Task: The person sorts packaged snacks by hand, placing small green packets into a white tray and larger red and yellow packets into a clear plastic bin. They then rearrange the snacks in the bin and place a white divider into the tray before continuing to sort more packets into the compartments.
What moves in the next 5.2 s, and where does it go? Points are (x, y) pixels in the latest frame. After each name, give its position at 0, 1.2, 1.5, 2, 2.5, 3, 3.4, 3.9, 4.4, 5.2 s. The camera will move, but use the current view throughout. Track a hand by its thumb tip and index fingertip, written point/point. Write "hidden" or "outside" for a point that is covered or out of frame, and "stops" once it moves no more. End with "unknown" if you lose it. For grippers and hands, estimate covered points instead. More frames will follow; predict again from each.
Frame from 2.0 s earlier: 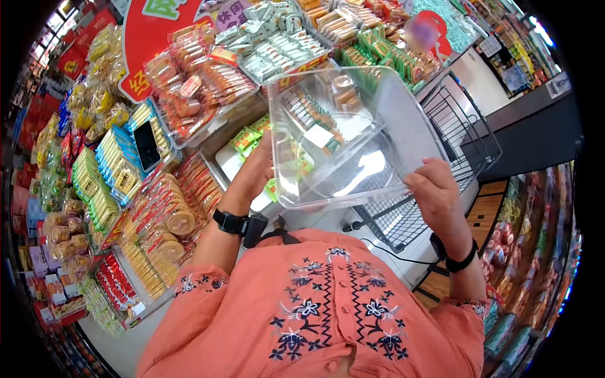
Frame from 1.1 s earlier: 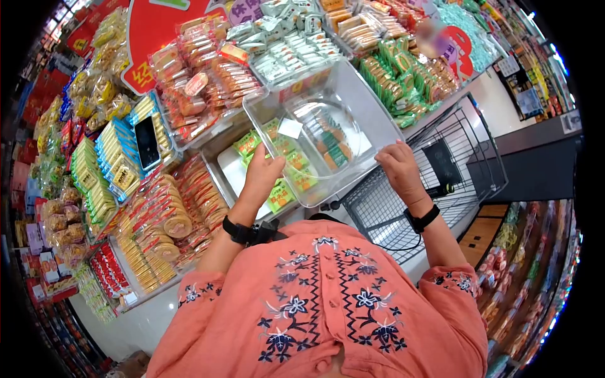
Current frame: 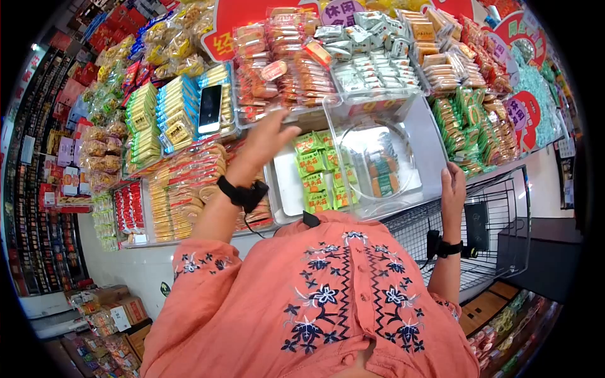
clear plastic bin: (386, 155) (386, 152) (382, 146) (382, 146) (386, 145) (386, 143) (385, 146) (385, 144) (388, 142) (383, 155)
small red-edged snack packet: hidden (277, 102) (282, 84) (288, 49) hidden hidden hidden hidden hidden hidden
red and yellow snack packet: (318, 52) (318, 52) (318, 52) (318, 52) (318, 52) (322, 54) (315, 40) (293, 37) (294, 38) hidden
left hand: (297, 130)/(289, 113) (271, 108)/(267, 105) (278, 95)/(275, 91) (282, 56)/(276, 52) (316, 51)/(315, 45) (319, 60)/(319, 42) (318, 62)/(316, 47) (288, 44)/(283, 33) (294, 47)/(289, 31) (289, 55)/(293, 29)
right hand: (446, 171)/(449, 165) (441, 150)/(442, 145) (420, 149)/(422, 137) (400, 119)/(400, 103) (371, 104)/(375, 100) (374, 105)/(371, 103) (372, 104)/(367, 101) (373, 106)/(370, 103) (376, 107)/(377, 103) (439, 162)/(442, 156)

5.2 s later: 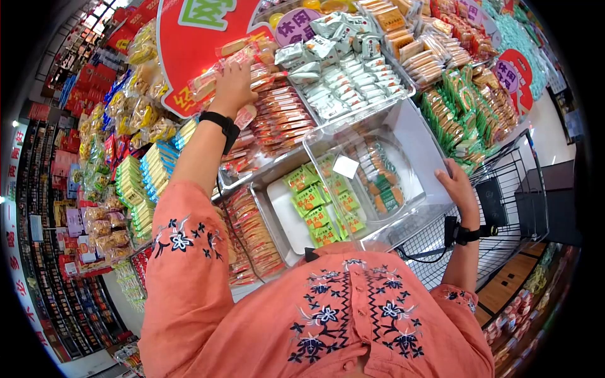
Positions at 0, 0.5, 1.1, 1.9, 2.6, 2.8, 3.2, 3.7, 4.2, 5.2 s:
handful of red and yellow snack packets: (238, 66) (238, 65) (238, 66) (388, 125) (379, 145) stops
handful of red and yellow snack packets: hidden hidden hidden (247, 52) (247, 52) (247, 52) (237, 53) (244, 58) (250, 60) (371, 171)
left hand: (253, 95)/(249, 65) (252, 94)/(248, 67) (248, 94)/(246, 67) (380, 140)/(380, 113) (362, 99)/(356, 78) (268, 57)/(253, 32) (245, 60)/(233, 40) (246, 70)/(235, 53) (244, 67)/(235, 58) (381, 146)/(377, 121)
right hand: (439, 171)/(442, 161) (438, 171)/(436, 165) (437, 172)/(437, 168) stops

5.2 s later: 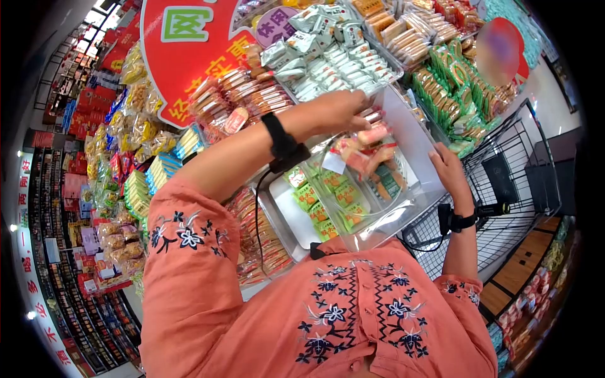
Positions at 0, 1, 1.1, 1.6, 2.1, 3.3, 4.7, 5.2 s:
handful of red and yellow snack packets: (367, 158) (367, 174) stops
handful of red and yellow snack packets: (207, 100) (202, 98) (201, 100) (203, 99) (206, 77) (374, 143) stops
handful of red and yellow snack packets: hidden hidden hidden hidden hidden (250, 79) (338, 140) (336, 153)
left hand: (368, 131)/(362, 107) (211, 112)/(198, 80) (211, 114)/(198, 84) (208, 105)/(199, 89) (211, 87)/(198, 71) (264, 82)/(253, 65) (333, 122)/(325, 109) (261, 71)/(254, 49)

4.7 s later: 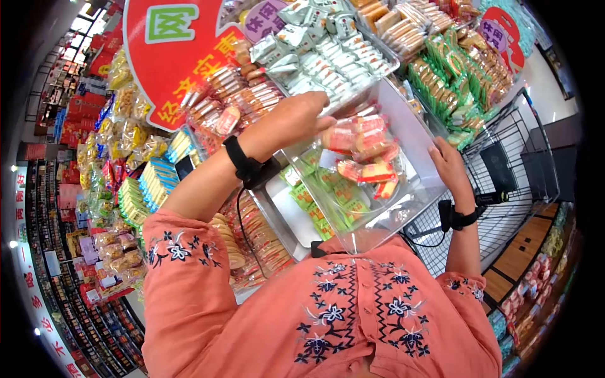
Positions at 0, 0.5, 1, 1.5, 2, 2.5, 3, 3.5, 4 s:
handful of red and yellow snack packets: (337, 138) (334, 154) stops
handful of red and yellow snack packets: (249, 64) (245, 58) (245, 59) (230, 52) (355, 107) (360, 112) (331, 135) stops
left hand: (330, 119)/(321, 105) (251, 68)/(243, 45) (253, 63)/(250, 45) (228, 52)/(217, 42) (351, 103)/(340, 81) (357, 111)/(345, 93) (254, 41)/(250, 35) (247, 43)/(239, 38) (231, 53)/(223, 48)

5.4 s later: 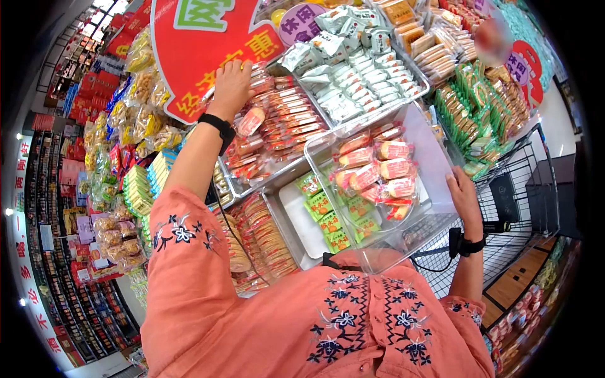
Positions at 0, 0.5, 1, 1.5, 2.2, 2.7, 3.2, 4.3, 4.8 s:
handful of red and yellow snack packets: (250, 79) (256, 80) (258, 81) (259, 79) (260, 75) (288, 52) (424, 170) (412, 193) (412, 193)
handful of red and yellow snack packets: hidden hidden hidden hidden hidden hidden (267, 112) (220, 102) (223, 102)
left hand: (251, 90)/(247, 70) (256, 90)/(253, 66) (258, 90)/(252, 68) (262, 87)/(254, 67) (265, 84)/(257, 64) (301, 71)/(295, 37) (429, 191)/(425, 158) (227, 113)/(221, 84) (232, 113)/(220, 89)

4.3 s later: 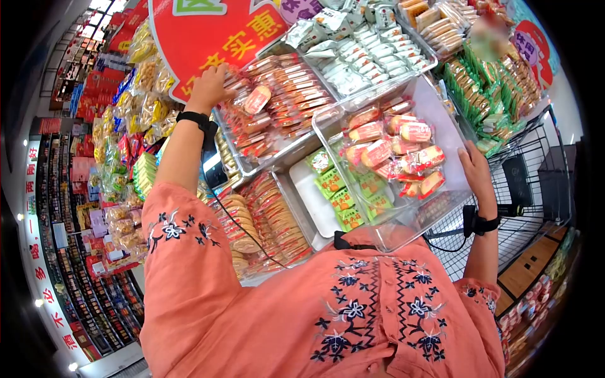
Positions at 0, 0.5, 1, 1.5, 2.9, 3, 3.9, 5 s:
handful of red and yellow snack packets: (225, 83) (228, 83) (228, 81) (229, 81) (414, 132) (410, 137) stops
oval cracker packet with red label: (257, 99) (257, 99) (257, 99) (257, 99) (257, 99) (257, 99) (258, 99) (286, 60)
left hand: (233, 93)/(225, 65) (238, 93)/(224, 71) (237, 91)/(226, 70) (236, 90)/(227, 70) (425, 135)/(413, 100) (409, 111)/(398, 76) (259, 101)/(250, 83) (289, 65)/(280, 57)

